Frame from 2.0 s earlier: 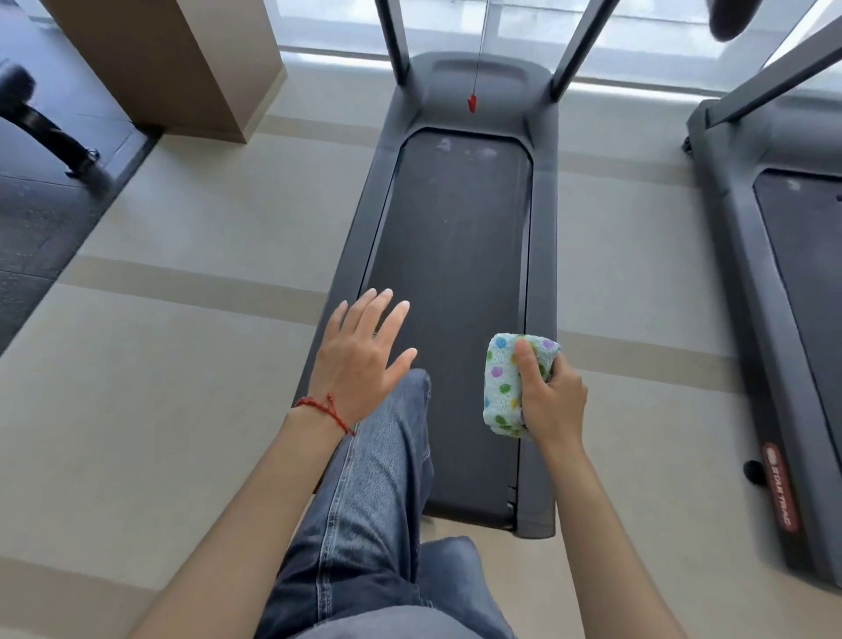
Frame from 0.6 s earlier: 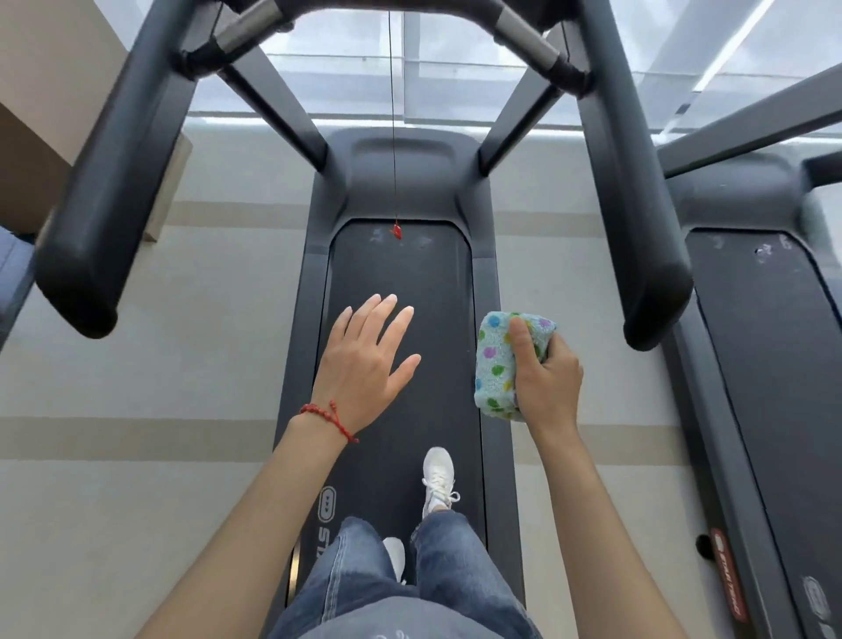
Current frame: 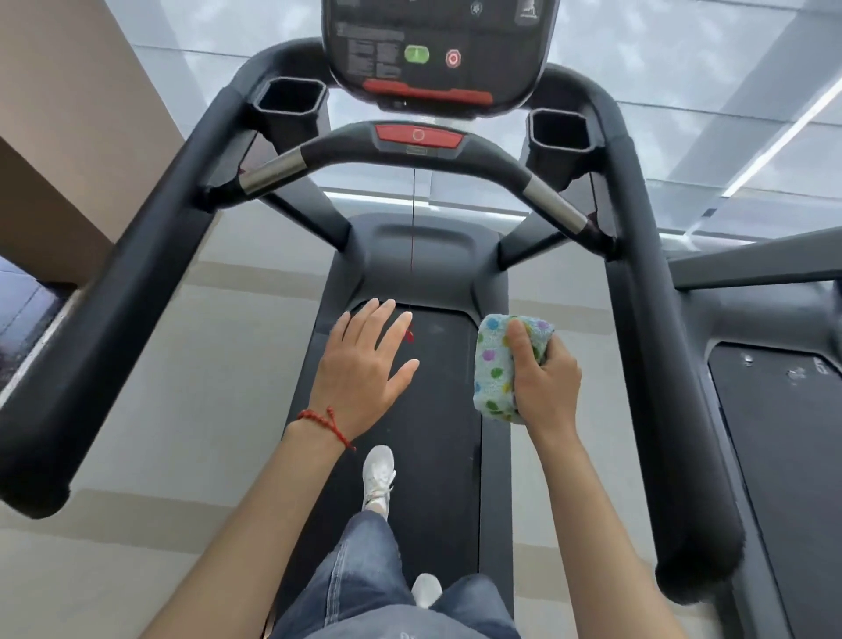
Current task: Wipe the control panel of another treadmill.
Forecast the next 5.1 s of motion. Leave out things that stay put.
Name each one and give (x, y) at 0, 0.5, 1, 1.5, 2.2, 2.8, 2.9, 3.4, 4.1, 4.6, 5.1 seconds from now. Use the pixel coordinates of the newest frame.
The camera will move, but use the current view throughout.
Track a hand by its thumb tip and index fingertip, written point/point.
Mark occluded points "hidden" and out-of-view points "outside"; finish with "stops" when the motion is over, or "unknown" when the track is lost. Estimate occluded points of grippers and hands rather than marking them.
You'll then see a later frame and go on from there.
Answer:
polka-dot towel: (508, 366) (462, 171) (492, 52) outside outside outside outside outside outside outside outside
left hand: (410, 351)/(399, 312) (386, 164)/(379, 139) (415, 50)/(405, 32) outside outside outside outside outside outside outside outside
right hand: (515, 317)/(515, 343) (473, 131)/(469, 153) (500, 15)/(498, 42) outside outside outside outside outside outside outside outside

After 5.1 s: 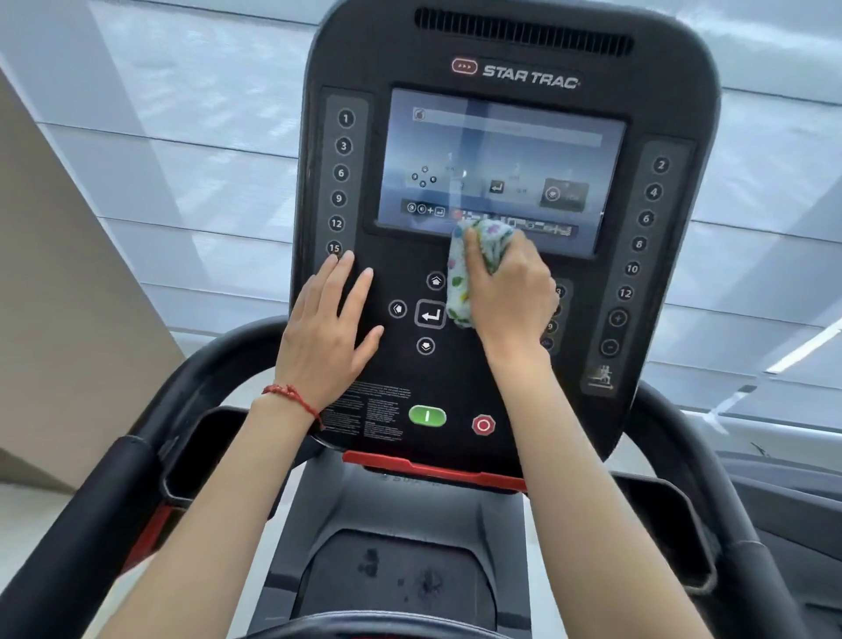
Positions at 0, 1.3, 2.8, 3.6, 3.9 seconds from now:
polka-dot towel: (475, 267) (331, 236) (461, 297) (534, 368) (364, 366)
left hand: (375, 317)/(362, 269) (321, 334)/(319, 291) (341, 324)/(340, 280) (349, 349)/(350, 307) (339, 349)/(348, 312)
right hand: (469, 228)/(499, 246) (319, 204)/(354, 210) (461, 263)/(486, 283) (542, 336)/(561, 357) (373, 342)/(397, 348)

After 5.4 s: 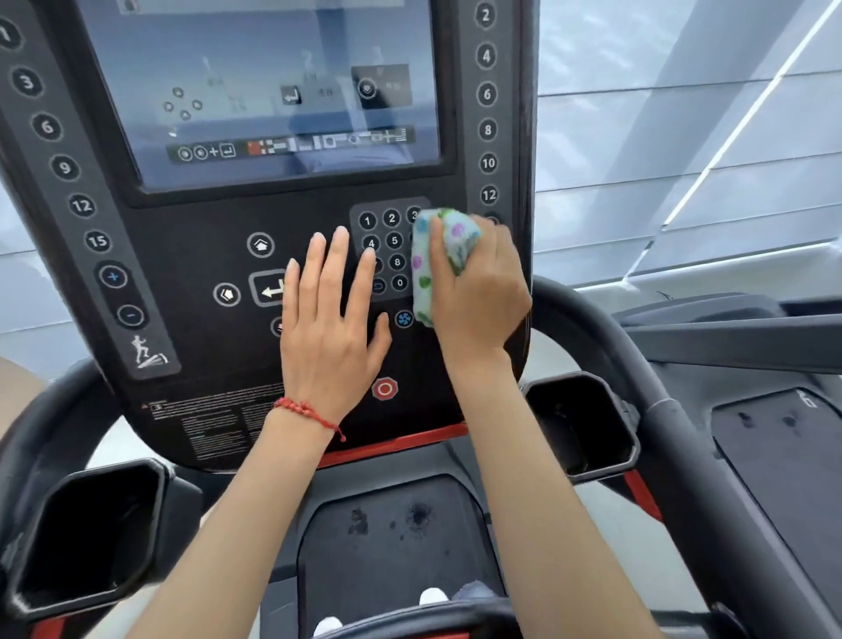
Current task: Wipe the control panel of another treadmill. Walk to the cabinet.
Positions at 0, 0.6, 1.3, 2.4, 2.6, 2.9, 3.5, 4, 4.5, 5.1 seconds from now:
polka-dot towel: (441, 261) (494, 289) outside (494, 298) (505, 348) (544, 433) outside hidden hidden hidden
left hand: (372, 298)/(359, 246) (384, 287)/(370, 231) (385, 287)/(374, 232) (390, 321)/(374, 262) (394, 347)/(382, 289) (427, 399)/(425, 337) outside/(762, 595) outside unknown
right hand: (438, 219)/(462, 228) (491, 246)/(513, 252) outside (493, 250)/(506, 272) (506, 301)/(519, 316) (556, 379)/(565, 397) outside unknown

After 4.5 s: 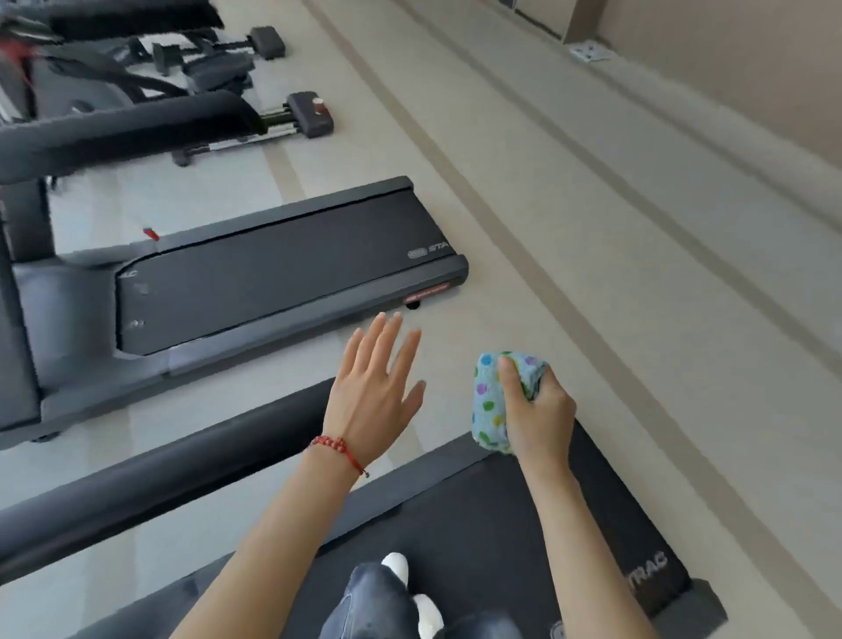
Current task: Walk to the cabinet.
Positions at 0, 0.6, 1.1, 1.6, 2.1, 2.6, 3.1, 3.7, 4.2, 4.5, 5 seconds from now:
polka-dot towel: (503, 399) (727, 441) outside outside outside outside (841, 207) (764, 134) (662, 102) (629, 76) (600, 43)
left hand: (420, 375)/(408, 335) (632, 384)/(627, 349) (747, 359)/(736, 331) (778, 267)/(771, 248) outside/(833, 226) (832, 221)/(823, 209) (789, 187)/(777, 179) (732, 133)/(714, 130) (637, 107)/(621, 105) (601, 80)/(587, 79) (579, 42)/(565, 49)
right hand: (507, 356)/(511, 383) (749, 407)/(742, 429) outside outside outside outside outside (765, 119)/(767, 132) (660, 88)/(661, 99) (626, 64)/(628, 73) (597, 31)/(599, 40)

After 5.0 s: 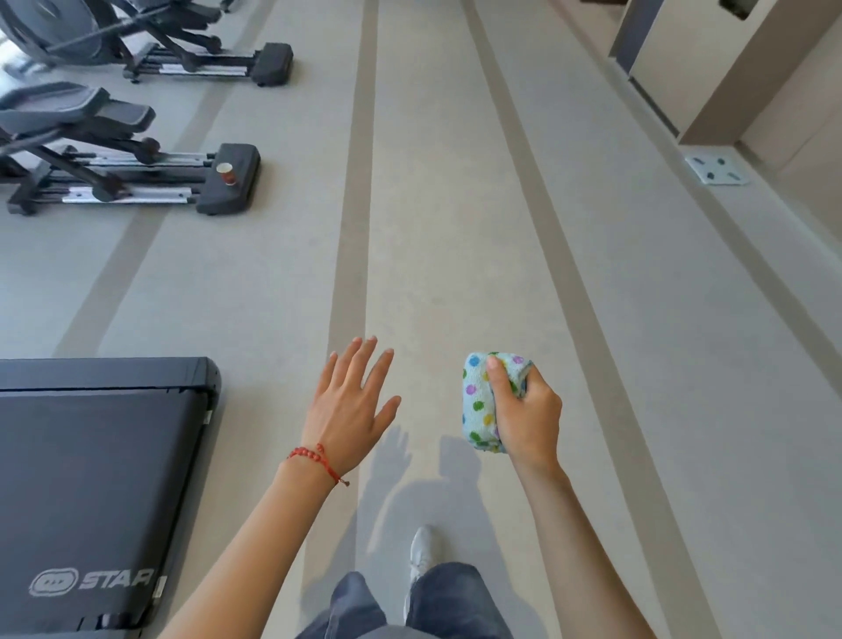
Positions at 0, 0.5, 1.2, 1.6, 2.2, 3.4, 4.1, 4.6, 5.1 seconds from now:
polka-dot towel: (491, 399) (493, 221) (500, 93) (489, 41) outside outside outside outside outside
left hand: (399, 383)/(382, 359) (427, 215)/(410, 208) (452, 89)/(442, 85) (455, 29)/(444, 37) outside outside outside outside outside
right hand: (492, 355)/(497, 381) (493, 193)/(499, 212) (500, 75)/(503, 89) (487, 26)/(492, 38) outside outside outside outside outside

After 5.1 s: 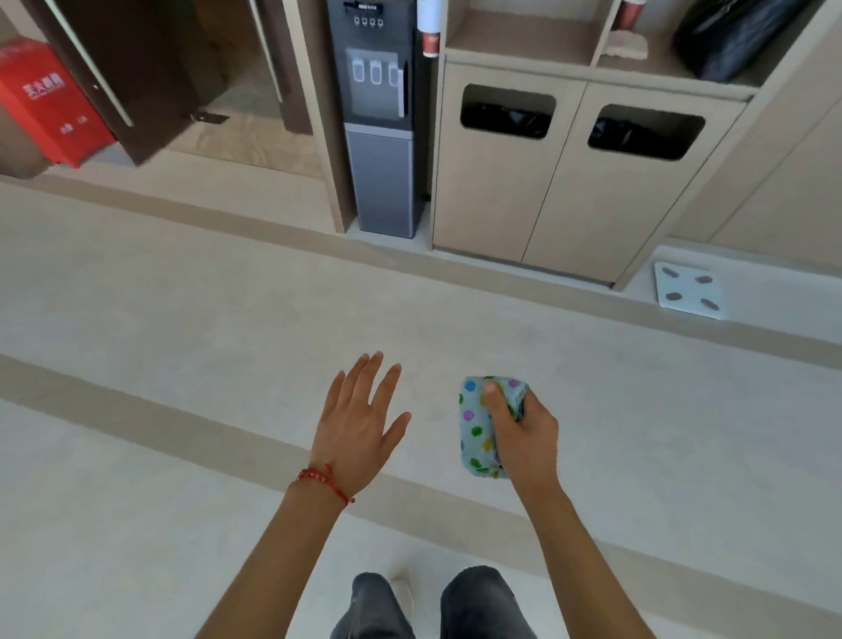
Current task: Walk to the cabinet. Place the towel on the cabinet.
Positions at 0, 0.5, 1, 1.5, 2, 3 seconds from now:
polka-dot towel: (488, 424) (535, 273) (543, 181) (535, 97) (548, 59) (547, 47)
left hand: (407, 400)/(392, 372) (478, 257)/(464, 247) (503, 155)/(490, 155) (501, 79)/(491, 89) (517, 51)/(509, 54) (519, 30)/(509, 47)
right hand: (491, 382)/(495, 410) (541, 246)/(545, 264) (547, 159)/(548, 174) (540, 81)/(544, 93) (552, 43)/(553, 57) (549, 28)/(554, 46)

